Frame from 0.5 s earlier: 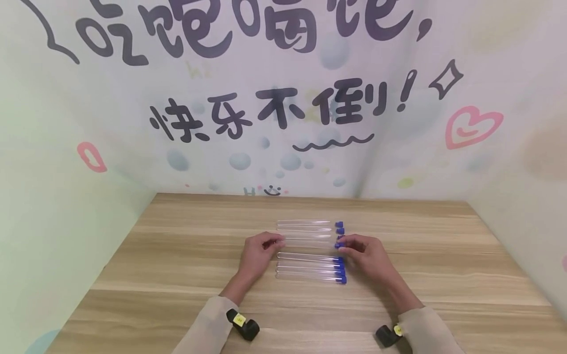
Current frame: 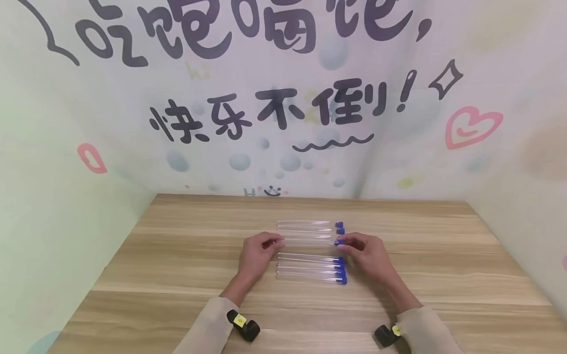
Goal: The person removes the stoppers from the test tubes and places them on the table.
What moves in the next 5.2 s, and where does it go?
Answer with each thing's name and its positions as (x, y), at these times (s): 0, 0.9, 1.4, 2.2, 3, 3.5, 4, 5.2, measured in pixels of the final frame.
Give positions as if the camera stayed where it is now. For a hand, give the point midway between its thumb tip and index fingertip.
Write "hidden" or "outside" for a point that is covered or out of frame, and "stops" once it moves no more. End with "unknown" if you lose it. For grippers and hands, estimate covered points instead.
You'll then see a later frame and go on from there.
left hand: (283, 241) (279, 237) (280, 240) (282, 244) (281, 243) (281, 241) (279, 243) (281, 253)
right hand: (338, 244) (343, 240) (344, 245) (344, 246) (344, 245) (346, 238) (345, 246) (340, 258)

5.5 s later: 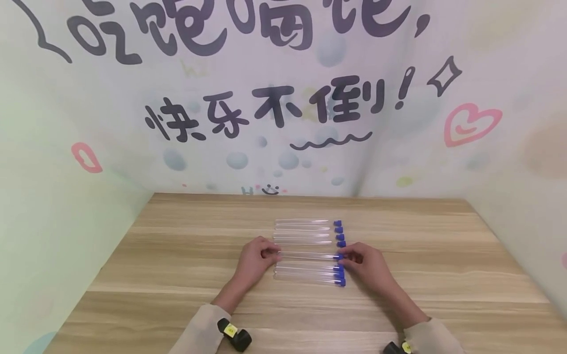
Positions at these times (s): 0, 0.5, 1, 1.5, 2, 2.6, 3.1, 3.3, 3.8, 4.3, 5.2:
clear test tube: (307, 256) (308, 256) (307, 251) (308, 248) (310, 250) (310, 248) (309, 248) (308, 246) (307, 244) (305, 249) (306, 252)
blue stopper: (339, 257) (339, 258) (339, 251) (339, 248) (342, 245) (343, 244) (343, 244) (342, 244) (343, 243) (343, 250) (342, 251)
right hand: (339, 258) (339, 257) (339, 251) (340, 248) (341, 247) (341, 246) (342, 245) (340, 247) (343, 246) (343, 250) (343, 252)

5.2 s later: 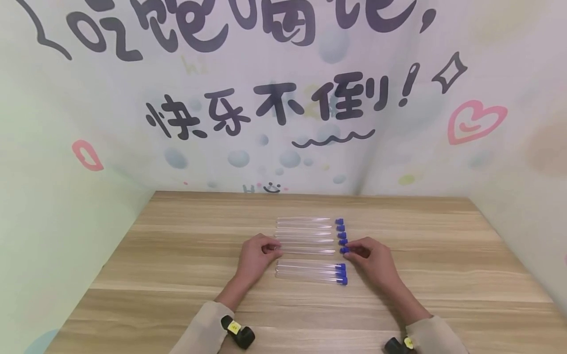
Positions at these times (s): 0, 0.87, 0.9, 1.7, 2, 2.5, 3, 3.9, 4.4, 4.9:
blue stopper: (341, 266) (341, 266) (341, 266) (341, 266) (341, 266) (340, 265) (341, 262) (346, 253) (346, 251) (344, 255)
left hand: (281, 249) (281, 248) (281, 248) (280, 248) (281, 255) (282, 260) (282, 259) (286, 261) (287, 260) (284, 255)
right hand: (345, 251) (346, 248) (346, 247) (344, 252) (342, 259) (341, 263) (342, 262) (345, 256) (347, 254) (343, 257)

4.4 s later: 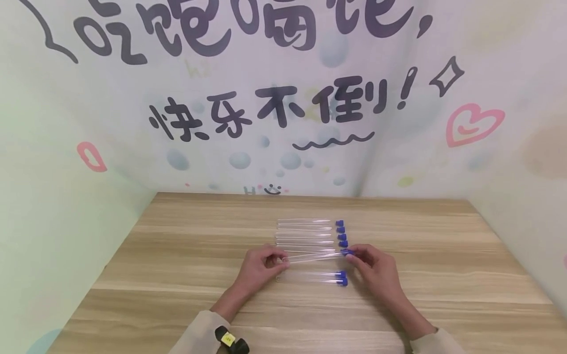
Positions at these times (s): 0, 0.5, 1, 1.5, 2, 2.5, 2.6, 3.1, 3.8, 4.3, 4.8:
right hand: (347, 255) (343, 258) (342, 259) (342, 259) (346, 255) (346, 257) (346, 257) (345, 259) (347, 257) (346, 260) (344, 272)

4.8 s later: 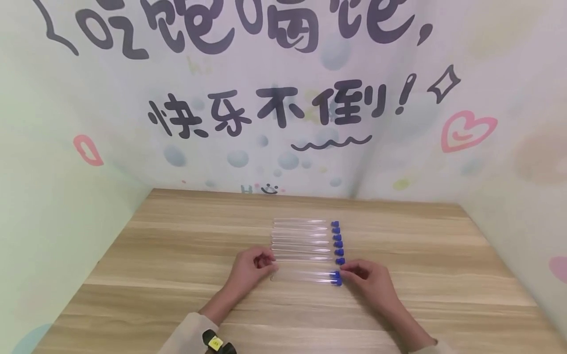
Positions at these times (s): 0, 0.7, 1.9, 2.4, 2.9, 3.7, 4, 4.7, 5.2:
blue stopper: (336, 275) (336, 272) (338, 265) stops

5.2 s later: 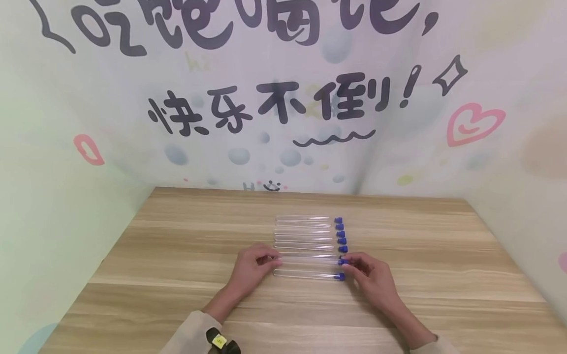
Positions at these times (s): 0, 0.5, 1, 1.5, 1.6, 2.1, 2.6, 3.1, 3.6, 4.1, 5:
left hand: (281, 259) (279, 259) (278, 261) (280, 262) (280, 262) (280, 261) (278, 259) (277, 265) (277, 274) stops
right hand: (342, 264) (344, 263) (345, 265) (346, 266) (346, 266) (348, 264) (349, 262) (345, 270) (343, 279) (339, 280) (340, 275)

